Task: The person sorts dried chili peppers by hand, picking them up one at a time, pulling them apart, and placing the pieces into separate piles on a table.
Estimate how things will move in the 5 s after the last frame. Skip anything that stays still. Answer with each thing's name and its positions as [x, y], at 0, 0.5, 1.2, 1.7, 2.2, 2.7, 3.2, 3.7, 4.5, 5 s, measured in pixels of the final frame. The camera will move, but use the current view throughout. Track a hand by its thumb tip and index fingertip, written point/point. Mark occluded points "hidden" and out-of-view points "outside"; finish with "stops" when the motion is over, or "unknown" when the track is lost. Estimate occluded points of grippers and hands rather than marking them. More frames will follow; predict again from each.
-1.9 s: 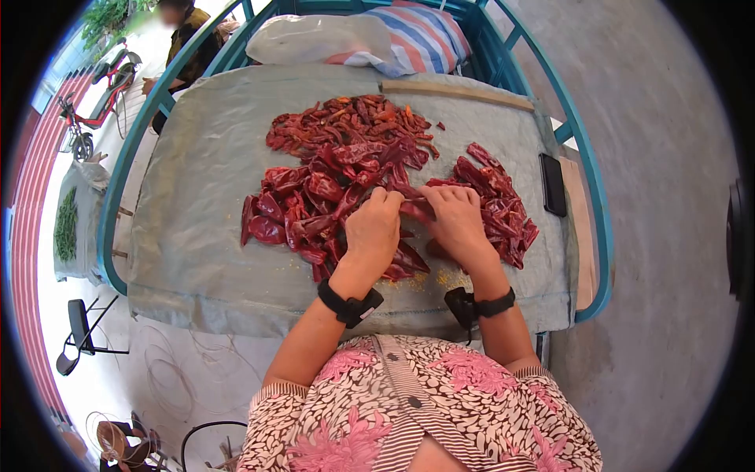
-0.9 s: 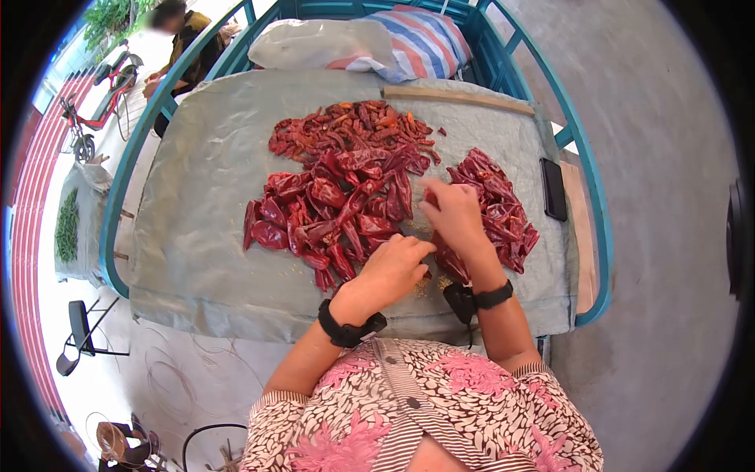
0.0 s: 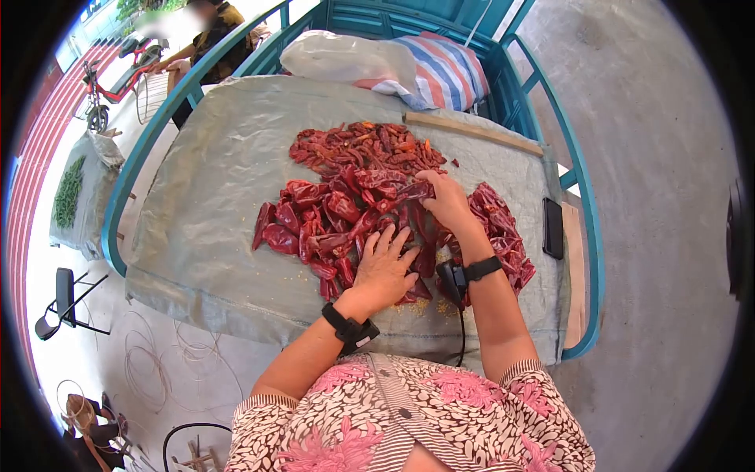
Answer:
wrinkled dark red chili: [415, 189] [423, 191] [445, 222] [448, 222] hidden hidden hidden hidden hidden hidden
broad pointed dark chili: hidden hidden hidden hidden [403, 205] [409, 216] [410, 214] [408, 204] [454, 217] hidden
slender red dried chili: hidden hidden hidden hidden hidden hidden hidden hidden [427, 221] [443, 214]
left hand: [415, 277]/[416, 249] [413, 276]/[413, 249] [399, 225]/[400, 220] [394, 227]/[399, 210] [378, 194]/[384, 184] [404, 192]/[410, 185] [406, 206]/[409, 188] [402, 196]/[406, 181] [408, 230]/[419, 217] [410, 259]/[423, 239]
right hand: [427, 203]/[418, 176] [428, 203]/[422, 181] [457, 223]/[464, 203] [457, 236]/[465, 212] [420, 233]/[420, 196] [419, 227]/[420, 200] [418, 236]/[423, 208] [443, 246]/[442, 235] [460, 248]/[474, 218] [479, 237]/[491, 217]

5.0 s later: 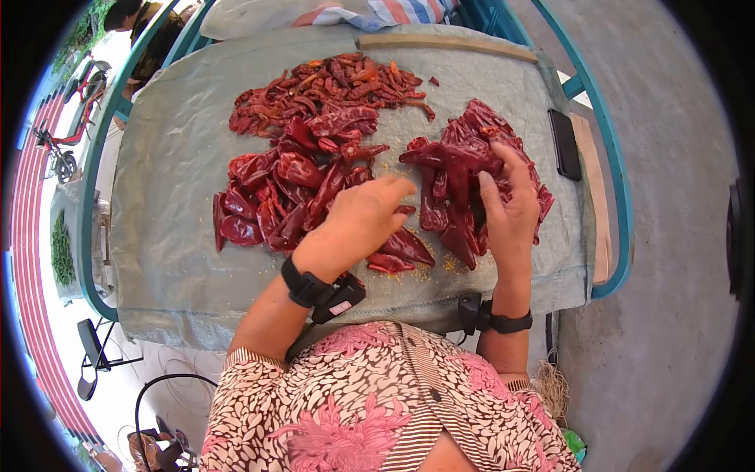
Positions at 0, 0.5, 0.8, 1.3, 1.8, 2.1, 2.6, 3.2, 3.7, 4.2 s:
dark red dried chili: [402, 212] [426, 204] [477, 167] hidden hidden hidden hidden hidden hidden hidden
glossy tapered maroon chili: [408, 245] [408, 245] [414, 248] [411, 204] [429, 172] [428, 203] [428, 203] hidden hidden hidden
narrow red dried chili: [365, 152] [365, 152] [365, 152] [365, 152] [368, 151] [375, 143] [428, 162] hidden hidden hidden
flat glossy red chili: hidden hidden hidden hidden [370, 200] [370, 200] [379, 194] [381, 195] [413, 183] hidden
broad maroon dried chili: hidden hidden hidden hidden hidden hidden hidden hidden [361, 220] [412, 195]
left hand: [398, 216]/[409, 188] [417, 183]/[427, 167] [404, 234]/[416, 202] [398, 212]/[403, 190] [363, 161]/[360, 134] [354, 162]/[359, 137] [369, 193]/[375, 145] [366, 214]/[368, 185] [350, 220]/[359, 202] [393, 180]/[399, 172]
right hand: [482, 174]/[494, 146] [414, 222]/[427, 170] [469, 187]/[486, 151] [429, 219]/[430, 194] [441, 193]/[450, 169] [447, 195]/[460, 170] [443, 181]/[449, 165] [405, 207]/[404, 178] [441, 207]/[445, 195] [432, 196]/[431, 177]

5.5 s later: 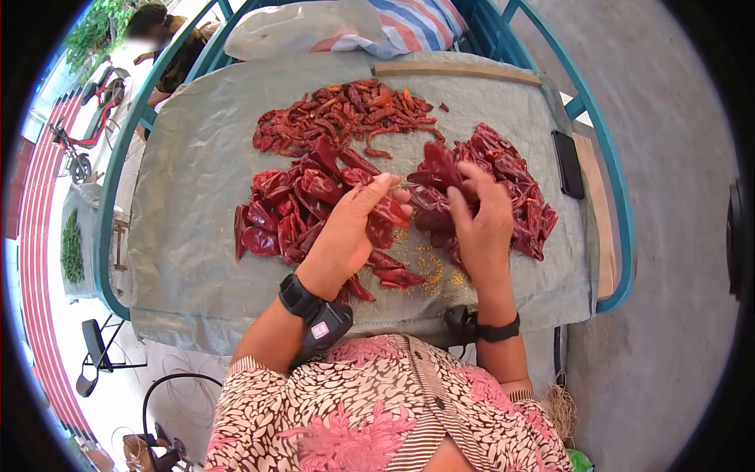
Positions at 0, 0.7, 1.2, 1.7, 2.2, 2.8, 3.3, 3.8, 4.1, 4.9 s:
red dried chili: hidden hidden [362, 183] [413, 206] [470, 189] hidden hidden hidden hidden hidden
wide smooth dark chili: [327, 152] [327, 152] [327, 152] [327, 152] [327, 152] [327, 152] [328, 145] [376, 191] [382, 209] [418, 155]
long dark red chili: [359, 162] [359, 162] [359, 162] [359, 162] [381, 168] [383, 156] [414, 154] [414, 154] [414, 154] hidden
long thin red chili: hidden hidden hidden hidden hidden hidden [352, 207] hidden hidden [388, 202]
left hand: [380, 175]/[398, 182] [353, 177]/[388, 174] [352, 186]/[362, 160] [400, 219]/[411, 197] [370, 181]/[381, 166] [376, 174]/[377, 165] [328, 153]/[328, 129] [368, 176]/[372, 164] [367, 189]/[367, 161] [356, 216]/[362, 196]
right hand: [451, 192]/[463, 167] [446, 193]/[459, 166] [463, 188]/[477, 161] [407, 216]/[413, 186] [451, 187]/[467, 162] [421, 218]/[428, 187] [423, 223]/[427, 193] [402, 226]/[417, 183] [378, 235]/[389, 191] [414, 208]/[415, 189]

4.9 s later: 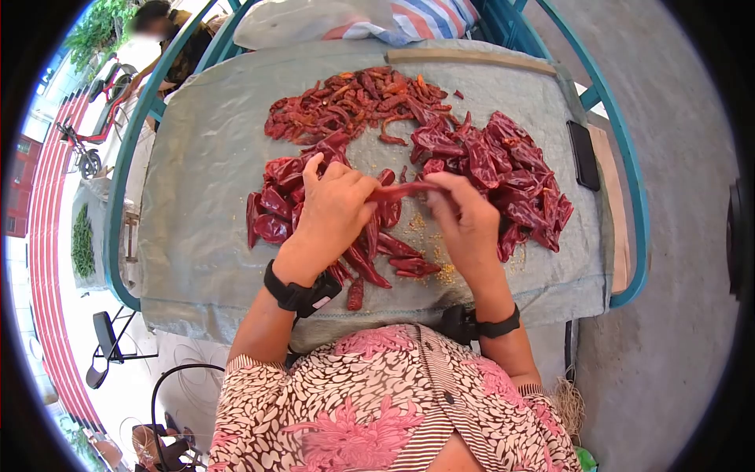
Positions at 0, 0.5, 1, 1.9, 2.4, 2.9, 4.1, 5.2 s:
long thin red chili: [403, 189] [446, 150] hidden hidden hidden hidden hidden hidden
long glossy red chili: hidden [388, 170] [435, 165] hidden hidden hidden hidden hidden
oval dark red chili: [389, 210] [389, 210] [389, 210] [416, 197] hidden hidden hidden hidden
small red dried chili: hidden hidden hidden [364, 210] [397, 204] [389, 202] [389, 202] hidden
bright red dried chili: [414, 267] [414, 267] [414, 267] [414, 267] [414, 267] [414, 267] [374, 245] hidden
pointed red dried chili: [367, 265] [367, 265] [367, 265] [367, 265] [367, 265] [367, 265] hidden [376, 225]
left hand: [371, 203]/[377, 183] [384, 172]/[393, 142] [385, 197]/[380, 157] [365, 224]/[368, 196] [388, 229]/[396, 184] [373, 242]/[380, 225] [344, 239]/[353, 227] [363, 243]/[362, 225]
right hand: [430, 195]/[431, 175] [448, 198]/[462, 168] [437, 189]/[452, 151] [424, 196]/[433, 164] [409, 223]/[411, 189] [412, 235]/[412, 209] [387, 266]/[387, 231] [405, 248]/[394, 208]

